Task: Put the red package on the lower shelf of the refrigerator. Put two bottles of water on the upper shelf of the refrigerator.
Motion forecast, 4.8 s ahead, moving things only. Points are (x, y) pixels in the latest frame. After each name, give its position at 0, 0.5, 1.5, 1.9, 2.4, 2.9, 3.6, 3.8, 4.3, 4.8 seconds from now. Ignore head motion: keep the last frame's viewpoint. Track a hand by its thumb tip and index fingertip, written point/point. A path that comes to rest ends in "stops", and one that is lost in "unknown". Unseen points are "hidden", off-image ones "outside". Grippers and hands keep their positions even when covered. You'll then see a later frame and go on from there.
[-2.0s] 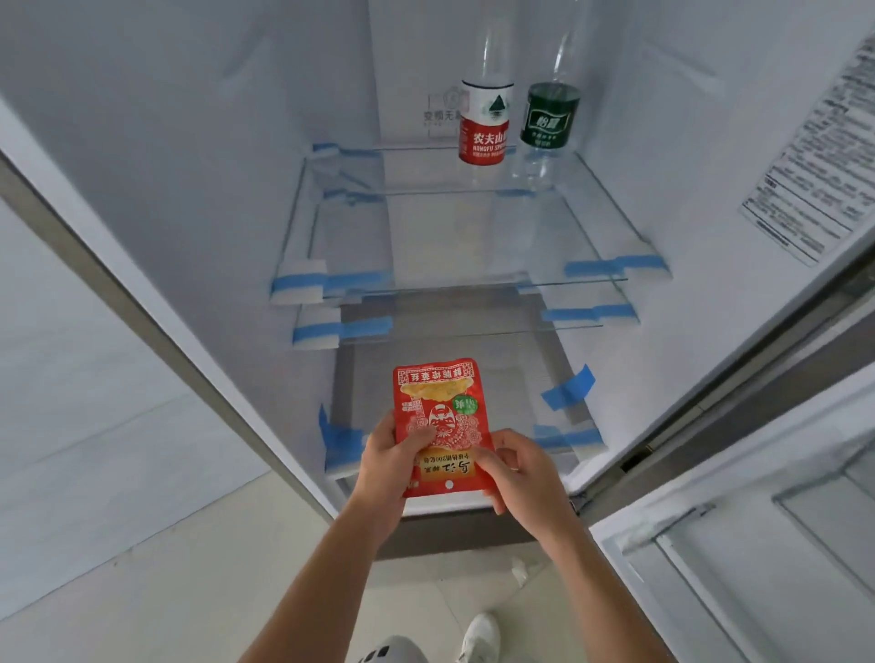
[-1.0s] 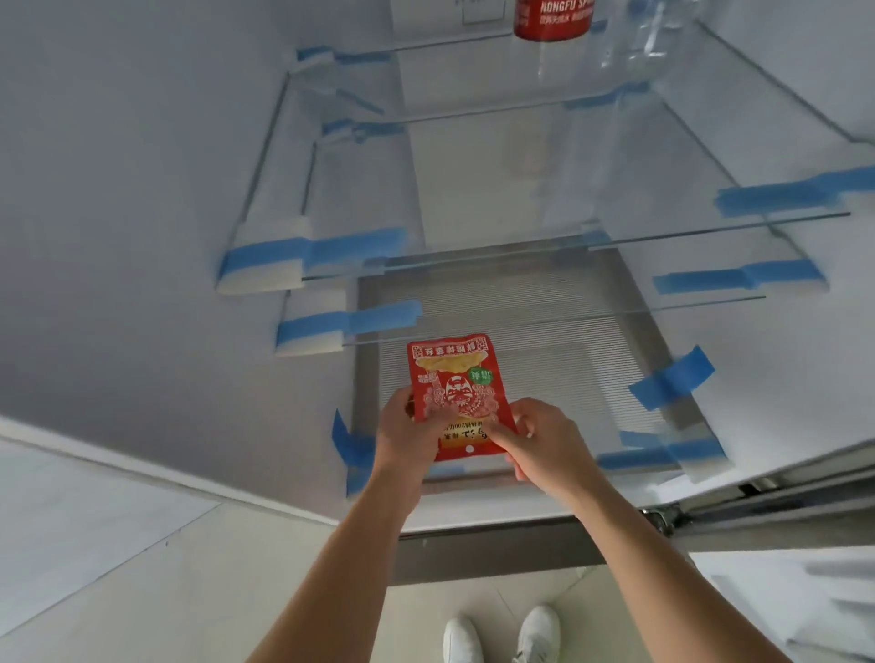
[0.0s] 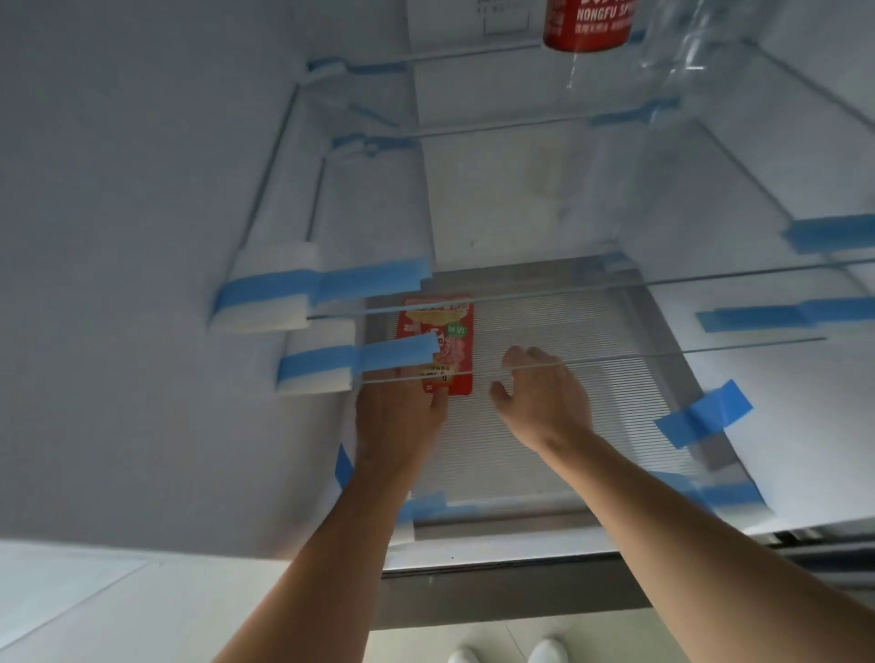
left hand: (443, 385)/(426, 364) (482, 507)/(454, 429) outside unknown
right hand: (494, 379)/(506, 363) (528, 479)/(547, 408) outside outside unknown

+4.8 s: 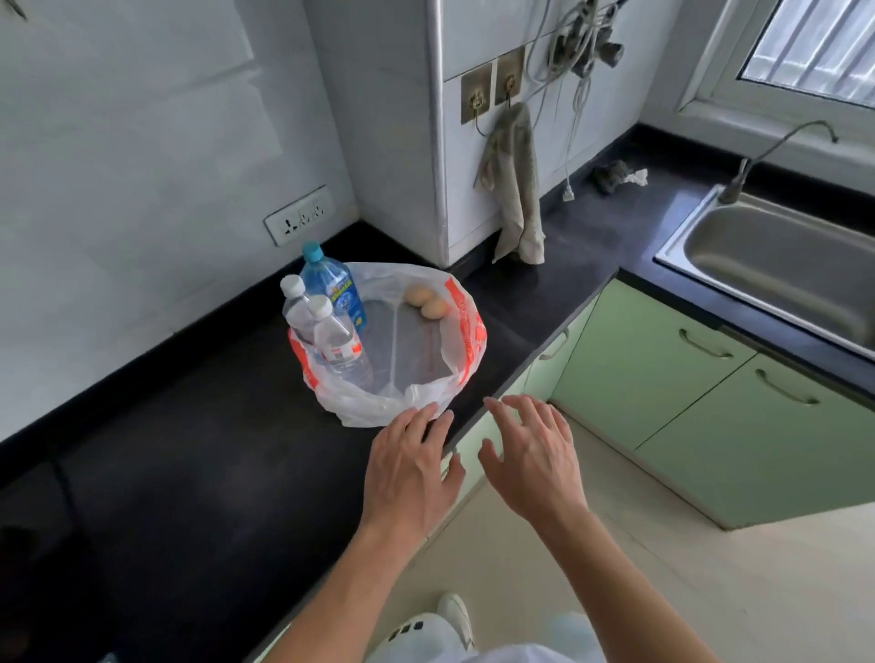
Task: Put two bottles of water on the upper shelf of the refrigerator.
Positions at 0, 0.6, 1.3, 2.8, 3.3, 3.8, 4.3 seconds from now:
white-capped Wahaha water bottle: (339, 344) (339, 344) (339, 344) (265, 369) (271, 322) (259, 352) (321, 467)
white-capped Wahaha water bottle: (302, 314) (302, 314) (302, 314) (306, 346) (328, 279) (310, 302) (334, 384)
left hand: (456, 456)/(445, 413) (429, 372)/(411, 347) (363, 343)/(313, 341) (271, 349)/(240, 354) (287, 298)/(257, 300) (275, 329)/(240, 328) (315, 426)/(275, 462)
right hand: (485, 446)/(494, 406) (456, 345)/(451, 321) (358, 299)/(346, 286) (290, 365)/(289, 324) (301, 290)/(302, 258) (284, 321)/(282, 289) (324, 415)/(287, 369)

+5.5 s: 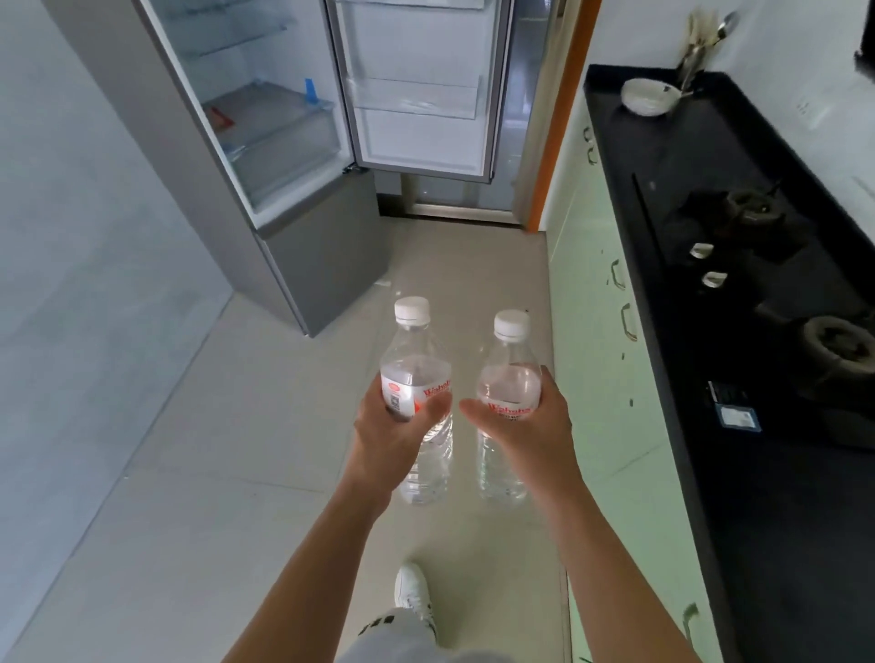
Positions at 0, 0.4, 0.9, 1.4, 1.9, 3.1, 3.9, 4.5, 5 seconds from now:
white-capped Wahaha water bottle: (418, 402) (343, 308) (346, 212) (359, 141) (323, 114) (256, 20) outside outside outside
white-capped Wahaha water bottle: (507, 407) (410, 296) (393, 195) (413, 128) (367, 103) (291, 19) outside outside outside
left hand: (448, 396)/(428, 383) (374, 311)/(358, 303) (366, 216)/(352, 218) (372, 146)/(356, 154) (334, 122)/(324, 125) (267, 25)/(258, 38) outside outside outside
right hand: (464, 409)/(495, 380) (383, 316)/(413, 292) (367, 222)/(391, 205) (391, 154)/(405, 138) (352, 129)/(363, 114) (277, 40)/(286, 28) outside outside outside

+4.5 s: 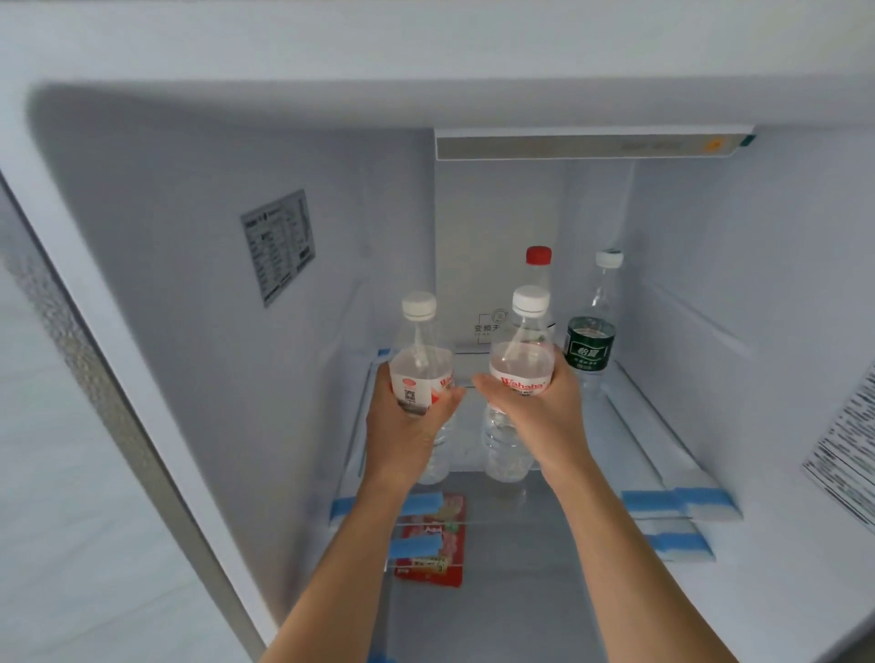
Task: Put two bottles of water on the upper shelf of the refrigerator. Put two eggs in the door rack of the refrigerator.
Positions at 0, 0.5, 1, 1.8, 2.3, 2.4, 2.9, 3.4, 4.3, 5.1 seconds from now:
white-capped Wahaha water bottle: (424, 390) (423, 384) (422, 348) (426, 325) (426, 325) (426, 325) (426, 325) hidden hidden hidden
white-capped Wahaha water bottle: (520, 385) (516, 388) (485, 352) (474, 328) (474, 328) (474, 328) (474, 328) (474, 328) hidden hidden
left hand: (462, 387)/(417, 358) (448, 448)/(423, 408) (448, 404)/(422, 379) (448, 407)/(403, 365) (481, 535)/(463, 474) (492, 560)/(474, 495) outside/(583, 609) outside unknown
right hand: (475, 382)/(508, 347) (477, 455)/(532, 391) (470, 414)/(500, 401) (481, 404)/(491, 387) (504, 539)/(519, 485) (519, 557)/(533, 502) outside/(632, 624) outside unknown

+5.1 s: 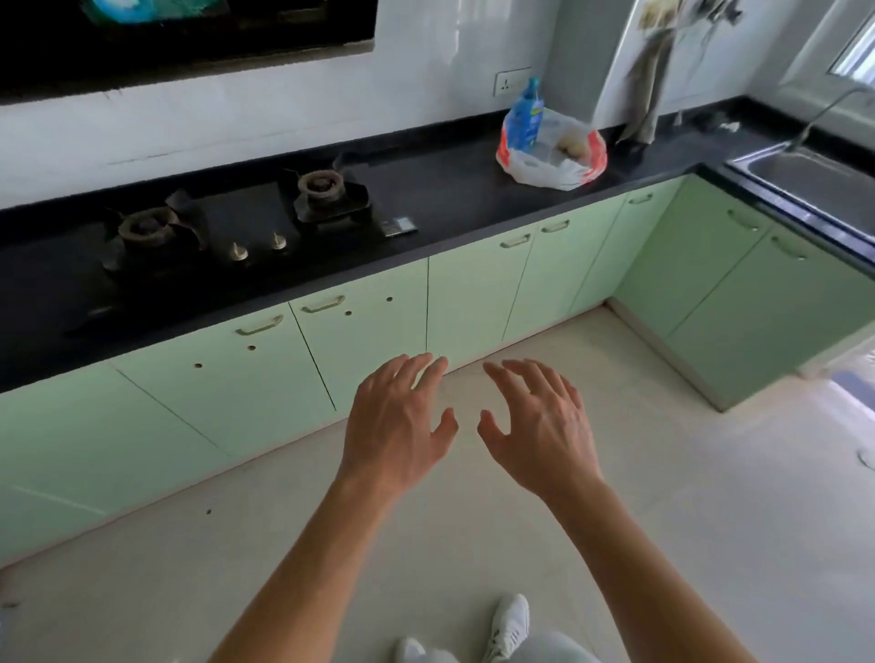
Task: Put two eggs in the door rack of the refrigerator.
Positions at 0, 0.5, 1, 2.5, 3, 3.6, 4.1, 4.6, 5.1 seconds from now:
brown egg: (567, 144) (567, 144) (567, 144) (567, 144) (567, 144) (567, 144) (568, 143) (563, 153) (576, 126)
brown egg: (577, 150) (577, 150) (577, 150) (577, 150) (577, 150) (577, 150) (574, 149) (576, 155) (607, 119)
left hand: (448, 406)/(438, 357) (548, 375)/(542, 335) (657, 292)/(653, 259) (600, 156)/(595, 141) (601, 140)/(593, 126) (576, 143)/(571, 132) (566, 146)/(576, 136) (567, 152)/(566, 143) (592, 120)/(581, 124)
right hand: (483, 417)/(493, 371) (578, 384)/(593, 348) (679, 292)/(690, 267) (622, 164)/(627, 151) (621, 139)/(620, 127) (586, 150)/(587, 141) (575, 150)/(575, 143) (573, 151)/(578, 152) (597, 118)/(601, 114)

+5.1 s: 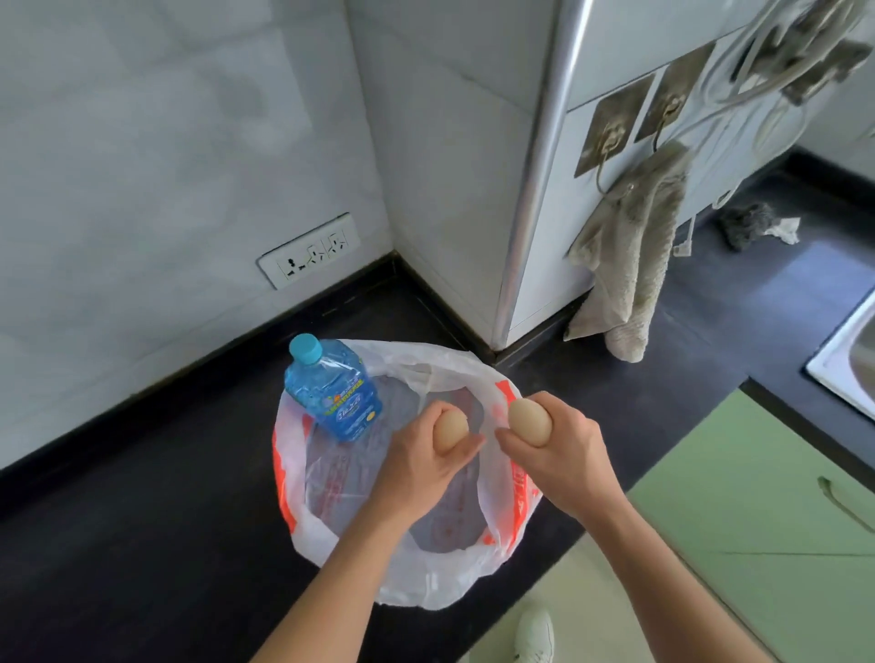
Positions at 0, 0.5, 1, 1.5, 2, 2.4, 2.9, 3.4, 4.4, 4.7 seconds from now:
brown egg: (450, 429) (361, 513) outside outside hidden hidden hidden hidden hidden hidden
brown egg: (529, 421) (472, 464) (369, 576) outside hidden hidden hidden hidden hidden hidden
left hand: (486, 439)/(462, 428) (403, 505)/(376, 498) (320, 638)/(301, 661) outside unknown
right hand: (499, 432)/(510, 420) (426, 490)/(446, 472) (331, 632)/(359, 605) outside unknown

